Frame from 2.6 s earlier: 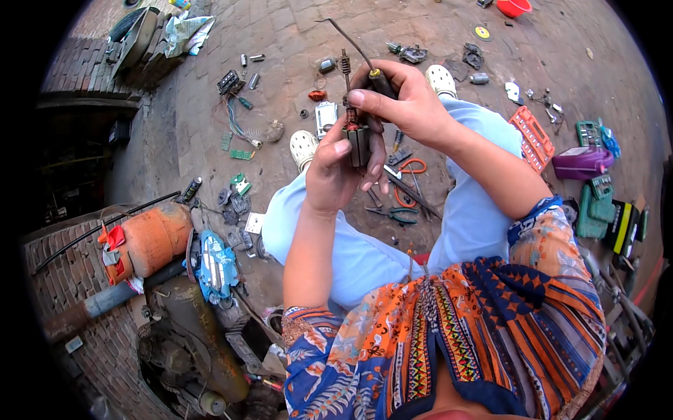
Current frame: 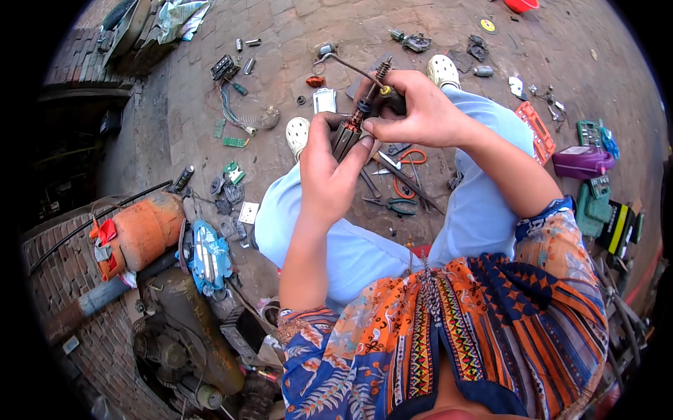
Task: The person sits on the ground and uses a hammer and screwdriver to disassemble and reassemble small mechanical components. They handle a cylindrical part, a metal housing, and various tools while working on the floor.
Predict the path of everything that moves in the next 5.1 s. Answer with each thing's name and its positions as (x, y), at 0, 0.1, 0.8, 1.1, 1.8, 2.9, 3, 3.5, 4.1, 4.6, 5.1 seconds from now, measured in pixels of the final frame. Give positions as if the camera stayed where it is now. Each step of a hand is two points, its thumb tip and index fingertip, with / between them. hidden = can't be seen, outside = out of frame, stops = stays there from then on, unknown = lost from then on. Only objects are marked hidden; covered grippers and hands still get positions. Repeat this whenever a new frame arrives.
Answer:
motor armature with copper windings and worm shaft: (351, 128) (351, 129) (352, 124) (352, 122) (333, 124) (345, 127) (345, 129) (346, 132) (343, 131) (332, 125) (343, 122)
bent screwdriver with black and yellow handle: (385, 90) (385, 91) (385, 83) (391, 86) (395, 80) (409, 111) (411, 111) (412, 112) (402, 108) (386, 90) (391, 79)
left hand: (366, 137)/(350, 124) (368, 138)/(352, 126) (359, 136)/(345, 114) (360, 135)/(337, 111) (348, 132)/(321, 119) (354, 137)/(332, 115) (355, 139)/(333, 117) (356, 143)/(334, 120) (350, 139)/(335, 118) (332, 131)/(324, 116) (352, 132)/(340, 109)
right hand: (372, 129)/(365, 104) (372, 129)/(366, 105) (369, 115)/(361, 95) (373, 122)/(359, 96) (363, 120)/(363, 76) (369, 123)/(381, 103) (371, 124)/(383, 104) (371, 136)/(388, 107) (359, 129)/(386, 102) (353, 114)/(358, 114) (367, 112)/(367, 112)

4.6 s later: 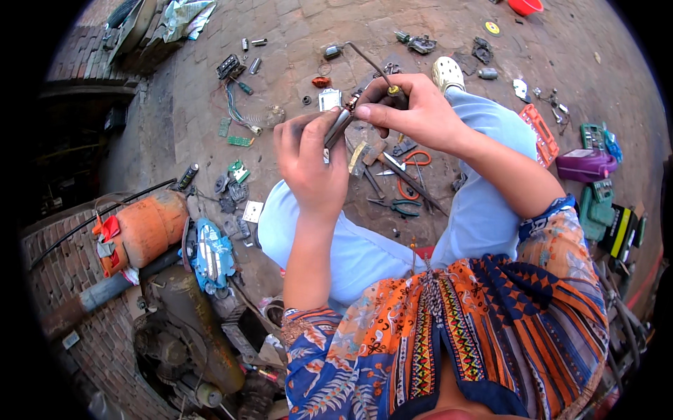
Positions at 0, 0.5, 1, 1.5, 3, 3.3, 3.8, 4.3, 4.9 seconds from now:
motor armature with copper windings and worm shaft: (340, 124) (350, 122) (339, 120) (296, 122) (292, 122) (306, 122) (323, 116) (306, 109) (269, 119)
bent screwdriver with black and yellow handle: (393, 90) (405, 78) (439, 78) (454, 52) (390, 107) (405, 75) (481, 44) (439, 122) (476, 132)
left hand: (338, 130)/(332, 115) (359, 132)/(347, 109) (351, 130)/(335, 110) (318, 124)/(296, 119) (266, 117)/(291, 100) (282, 117)/(308, 96) (331, 127)/(317, 106) (320, 111)/(302, 99) (242, 113)/(262, 100)
right hand: (361, 113)/(365, 114) (374, 112)/(373, 112) (396, 124)/(392, 118) (406, 77)/(395, 76) (377, 138)/(367, 129) (390, 97)/(372, 95) (447, 53)/(424, 55) (398, 155)/(379, 140) (416, 149)/(396, 139)

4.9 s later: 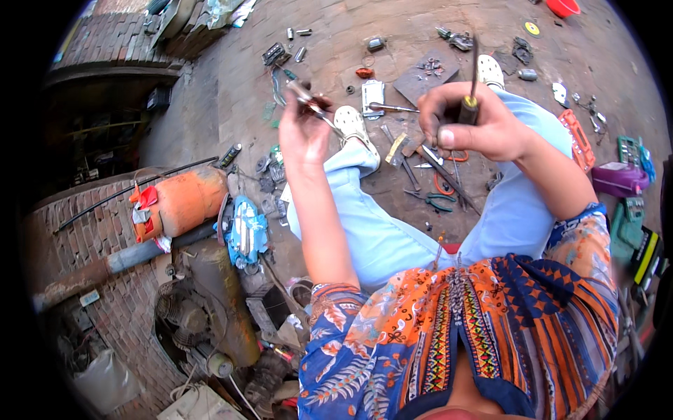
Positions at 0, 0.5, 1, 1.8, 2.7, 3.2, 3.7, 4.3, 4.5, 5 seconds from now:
motor armature with copper windings and worm shaft: (309, 102) (290, 115) (299, 126) (286, 149) (296, 135) (312, 123) (361, 85) (361, 75) (318, 83) (292, 102)
bent screwdriver with black and yellow handle: (470, 102) (466, 58) (448, 74) (468, 156) (469, 170) (469, 170) (469, 170) (469, 170) (469, 170) hidden
dark scrap of mesh sanding cloth: (506, 63) (506, 63) (506, 63) hidden (505, 67) (491, 41) (430, 124) (438, 136) (443, 140) (473, 164)
left hand: (284, 95)/(303, 84) (269, 106)/(285, 100) (276, 120)/(293, 112) (266, 141)/(281, 134) (280, 124)/(291, 124) (296, 115)/(308, 111) (358, 78)/(369, 82) (366, 70)/(371, 71) (313, 73)/(325, 72) (276, 95)/(291, 88)
right hand: (440, 134)/(423, 124) (436, 85)/(427, 83) (437, 89)/(438, 85) (468, 160)/(474, 158) (506, 65)/(507, 57) (482, 32)/(493, 34) (432, 109)/(423, 117) (418, 123)/(412, 126) (426, 138)/(426, 141) (478, 104)/(479, 94)

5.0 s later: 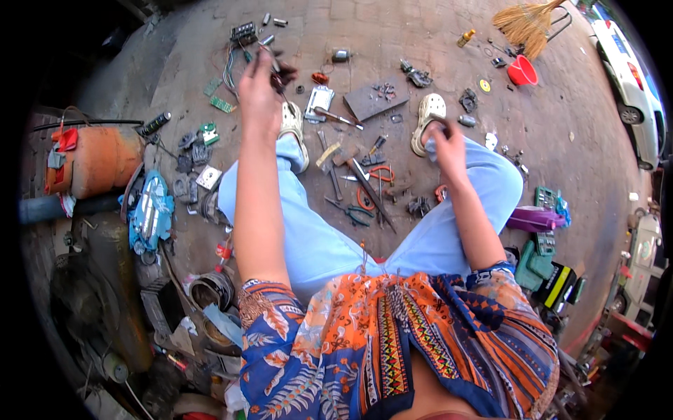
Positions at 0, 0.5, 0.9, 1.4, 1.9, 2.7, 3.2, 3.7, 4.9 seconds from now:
motor armature with copper windings and worm shaft: (269, 68) (335, 68) (344, 77) (337, 71) (323, 66) (335, 78) (303, 63) (322, 78) (329, 70)
left hand: (259, 54)/(274, 55) (326, 58)/(345, 59) (338, 64)/(352, 65) (348, 72)/(341, 63) (328, 57)/(332, 52) (338, 78)/(336, 67) (299, 50)/(314, 51) (310, 58)/(332, 58) (341, 75)/(334, 62)
right hand: (430, 127)/(431, 120) (367, 95)/(357, 94) (370, 81)/(370, 89) (412, 54)/(405, 60) (398, 72)/(386, 68) (364, 92)/(357, 83) (364, 103)/(355, 100) (356, 96)/(346, 98) (387, 57)/(374, 60)

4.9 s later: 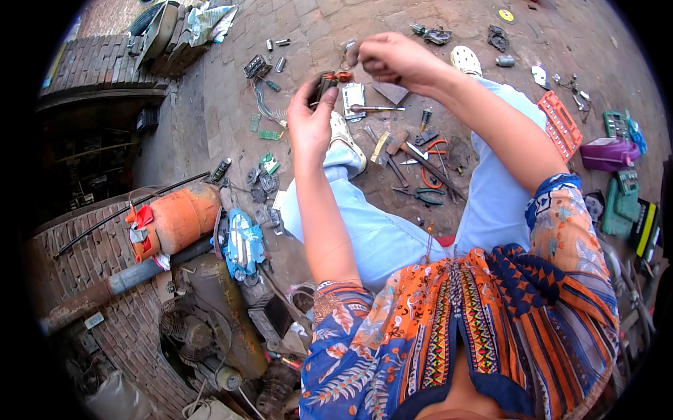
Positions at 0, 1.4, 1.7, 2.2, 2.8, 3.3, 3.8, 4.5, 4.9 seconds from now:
motor armature with copper windings and worm shaft: (322, 89) (316, 96) (324, 96) (325, 93) (315, 75) (327, 79) (328, 76) (317, 77) (301, 74)
left hand: (333, 90)/(323, 78) (306, 93)/(316, 78) (313, 93)/(321, 80) (333, 92)/(325, 80) (318, 76)/(320, 66) (316, 78)/(325, 68) (328, 72)/(335, 65) (325, 84)/(313, 75) (309, 73)/(287, 67)
right hand: (357, 56)/(348, 64) (364, 64)/(351, 53) (350, 101)/(347, 96) (354, 56)/(352, 53) (389, 51)/(381, 47) (355, 82)/(351, 81) (358, 50)/(354, 58) (366, 46)/(362, 53) (360, 62)/(356, 67)

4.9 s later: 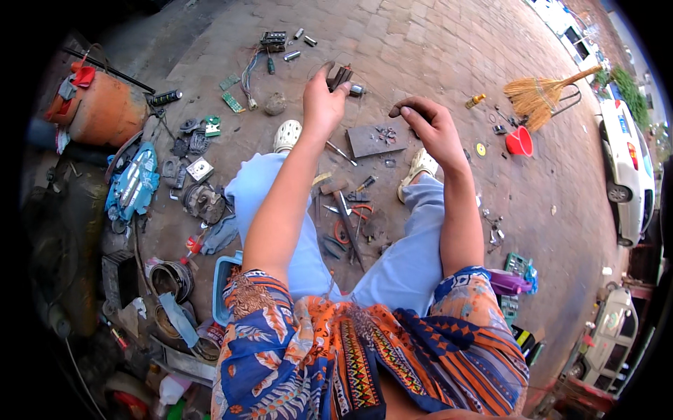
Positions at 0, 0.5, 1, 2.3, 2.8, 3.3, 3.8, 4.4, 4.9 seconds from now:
motor armature with copper windings and worm shaft: (341, 79) (345, 102) (355, 104) (354, 97) (363, 99) (365, 95) (353, 92) (330, 74) (357, 97)
left hand: (348, 84)/(335, 64) (350, 113)/(351, 85) (358, 109)/(360, 96) (357, 88)/(364, 86) (371, 102)/(374, 96) (370, 92)/(374, 89) (366, 101)/(355, 90) (322, 66)/(325, 61) (356, 94)/(361, 85)
right hand: (405, 112)/(395, 112) (428, 109)/(439, 98) (387, 112)/(386, 103) (376, 129)/(365, 126) (368, 125)/(361, 125) (382, 105)/(377, 112) (413, 91)/(403, 94) (423, 90)/(414, 95) (434, 93)/(428, 89)

